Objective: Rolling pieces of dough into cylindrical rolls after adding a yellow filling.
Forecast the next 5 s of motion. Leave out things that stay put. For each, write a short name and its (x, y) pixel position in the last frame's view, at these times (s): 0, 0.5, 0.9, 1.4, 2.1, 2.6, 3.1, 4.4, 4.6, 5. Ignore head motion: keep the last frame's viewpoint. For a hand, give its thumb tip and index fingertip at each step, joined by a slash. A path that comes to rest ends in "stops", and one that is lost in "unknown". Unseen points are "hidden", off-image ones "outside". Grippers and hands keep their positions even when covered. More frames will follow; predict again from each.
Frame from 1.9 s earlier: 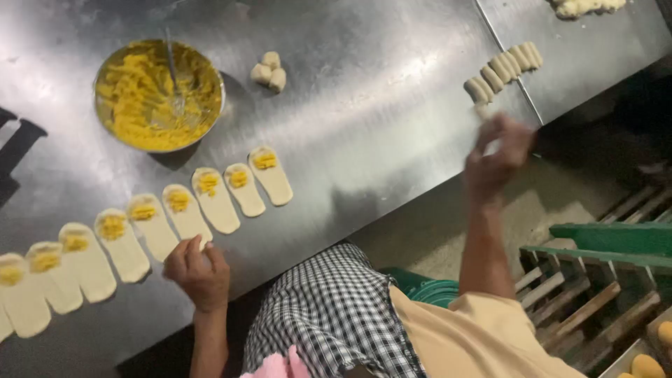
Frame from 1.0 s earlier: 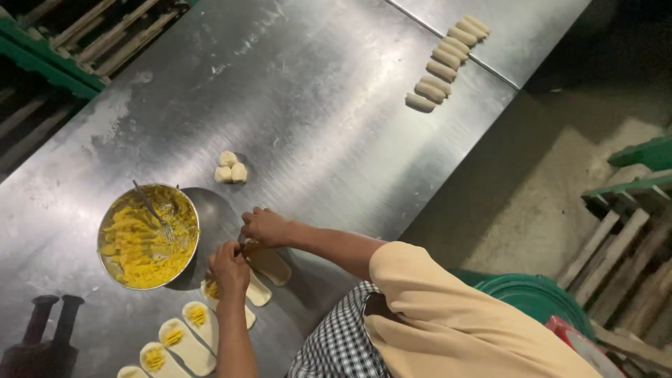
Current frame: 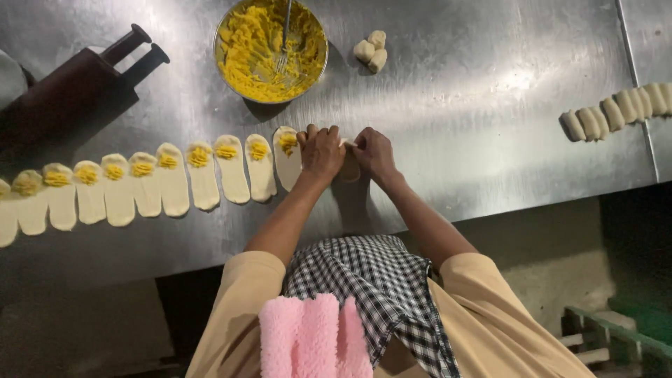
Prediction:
dough piece with yellow filling: (349, 159) (337, 158) (336, 168) (330, 179) (335, 173) (336, 174) hidden (365, 192) (520, 128) hidden
left hand: (342, 146)/(337, 139) (338, 179)/(341, 157) (358, 209)/(356, 183) (360, 209)/(357, 187) (267, 228)/(262, 213) (211, 227)/(198, 217) (215, 226)/(203, 217) (223, 225)/(215, 220) (242, 208)/(240, 203) (308, 134)/(309, 120)
right hand: (349, 148)/(358, 145) (354, 167)/(346, 164) (330, 119)/(339, 119) (331, 127)/(343, 141) (331, 133)/(342, 147) (335, 129)/(346, 144) (335, 132)/(347, 147) (383, 197)/(377, 181) (523, 139)/(527, 137) (518, 111)/(519, 97)

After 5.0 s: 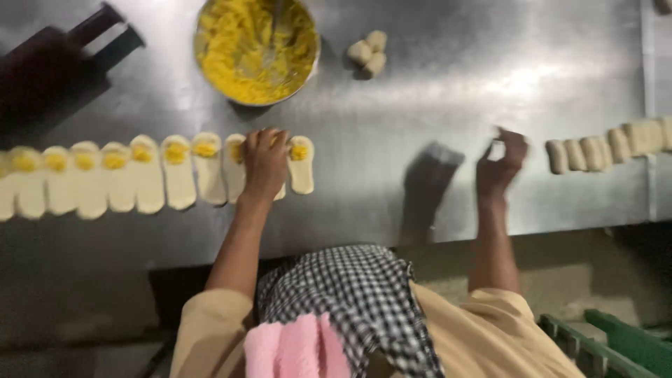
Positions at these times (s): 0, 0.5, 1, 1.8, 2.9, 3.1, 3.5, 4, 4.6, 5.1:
dough piece with yellow filling: (301, 164) (305, 164) (309, 166) (316, 180) (310, 191) (317, 187) (326, 194) hidden hidden hidden
left hand: (286, 146)/(287, 133) (292, 148)/(295, 143) (300, 166)/(292, 157) (312, 204)/(312, 181) (319, 234)/(314, 203) (287, 239)/(288, 227) (163, 228)/(148, 220) (171, 230)/(158, 225) stops
right hand: (496, 142)/(497, 130) (319, 155)/(310, 142) (319, 169)/(320, 150) (316, 149)/(319, 142) (301, 141)/(317, 154) (302, 147)/(315, 158) (305, 143)/(318, 160) (304, 156)/(317, 169) (300, 182)/(316, 166) (310, 188)/(331, 164)

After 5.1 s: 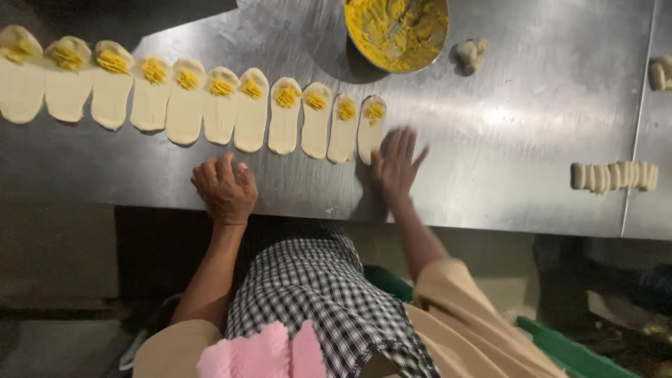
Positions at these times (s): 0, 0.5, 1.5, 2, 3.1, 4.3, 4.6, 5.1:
dough piece with yellow filling: hidden (405, 179) (514, 146) stops
dough piece with yellow filling: (371, 129) (371, 129) (384, 125) (400, 118) (393, 141) (408, 152) (410, 150) hidden
left hand: (240, 164)/(229, 156) (236, 154)/(228, 150) (381, 91)/(385, 86) (401, 105)/(406, 89) (404, 184)/(409, 156) (271, 156)/(259, 139) (274, 159)/(261, 145) (278, 162)/(264, 151)
right hand: (376, 150)/(400, 131) (410, 185)/(415, 172) (406, 95)/(407, 84) (408, 107)/(418, 94) (398, 81)/(407, 80) (407, 90)/(408, 111) (408, 97)/(410, 115) (413, 105)/(414, 117)

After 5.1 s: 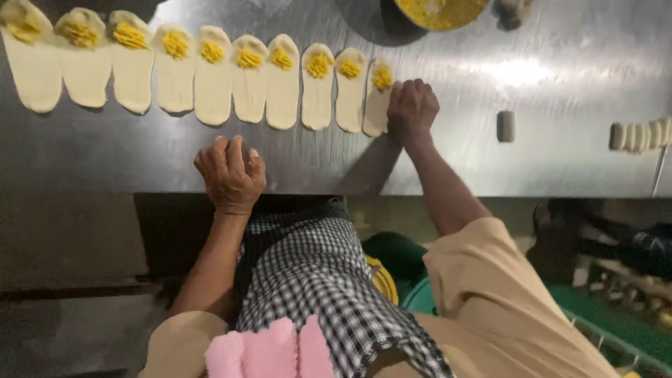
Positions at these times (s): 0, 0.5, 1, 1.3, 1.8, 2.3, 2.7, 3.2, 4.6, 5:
dough piece with yellow filling: (506, 126) (506, 126) (506, 126) (506, 126) (506, 126) (564, 134) outside hidden hidden hidden
dough piece with yellow filling: hidden hidden hidden hidden (580, 149) (535, 133) outside hidden hidden hidden
dough piece with yellow filling: (378, 98) (378, 98) (378, 98) (378, 98) (378, 98) (378, 98) (378, 98) (378, 98) (402, 142) (389, 130)
left hand: (253, 153)/(238, 141) (253, 144)/(239, 136) (261, 158)/(247, 148) (246, 162)/(236, 152) (257, 170)/(251, 166) (261, 191)/(249, 188) (259, 183)/(248, 184) (328, 147)/(324, 136) (409, 131)/(409, 123) (397, 150)/(402, 131)
right hand: (403, 83)/(405, 96) (396, 94)/(400, 112) (374, 201)/(399, 174) (396, 99)/(426, 78) (575, 155)/(583, 151) (530, 143)/(551, 127) outside (520, 153)/(522, 145) (415, 136)/(427, 134) (405, 151)/(415, 133)

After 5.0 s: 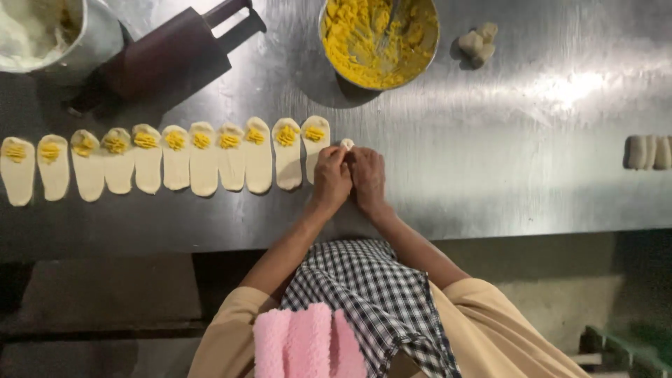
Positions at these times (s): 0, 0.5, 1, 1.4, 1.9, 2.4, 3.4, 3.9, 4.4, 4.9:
dough piece with yellow filling: (348, 149) (349, 144) (354, 147) (353, 171) (367, 170) (365, 177) (363, 171) (371, 179) (378, 184) (385, 184)
left hand: (344, 163)/(344, 146) (350, 176)/(346, 143) (348, 175)/(348, 150) (304, 195)/(305, 178) (196, 218)/(190, 213) (199, 219)/(193, 214) (358, 223)/(354, 197) (356, 224)/(356, 200) (356, 229)/(359, 205) (302, 224)/(304, 214)
right hand: (353, 163)/(355, 146) (343, 178)/(342, 156) (353, 178)/(347, 164) (333, 117)/(342, 115) (334, 123)/(346, 134) (336, 117)/(345, 131) (333, 129)/(343, 139) (343, 140)/(351, 157) (345, 141)/(357, 158) (355, 148)/(365, 169)

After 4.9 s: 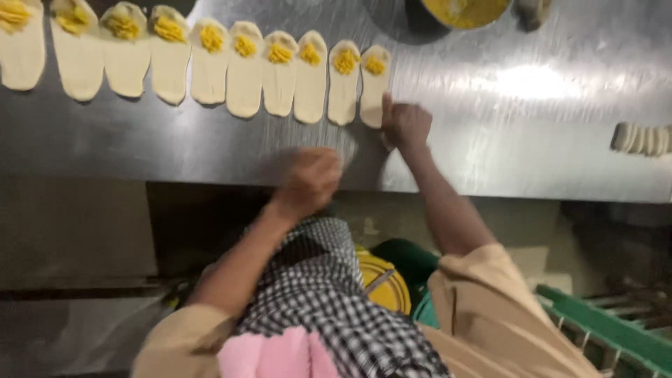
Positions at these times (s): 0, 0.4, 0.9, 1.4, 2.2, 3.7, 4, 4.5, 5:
dough piece with yellow filling: (387, 140) (377, 175) (390, 166) (404, 156) (484, 130) stops
dough piece with yellow filling: (374, 86) (374, 86) (374, 86) (374, 86) (426, 84) (405, 86) (396, 106) (391, 122) hidden
left hand: (332, 169)/(336, 158) (243, 140)/(233, 125) (257, 139)/(245, 124) (250, 148)/(244, 137) (415, 48)/(423, 41) (397, 116)/(407, 89) (329, 125)/(337, 105) (247, 133)/(236, 122) (250, 135)/(240, 126)
right hand: (387, 93)/(392, 119) (361, 196)/(385, 169) (395, 87)/(426, 67) (412, 164)/(422, 143) (454, 54)/(457, 31) (406, 114)/(404, 102) (394, 44)/(399, 50) (390, 61)/(396, 68) (392, 50)/(392, 70)

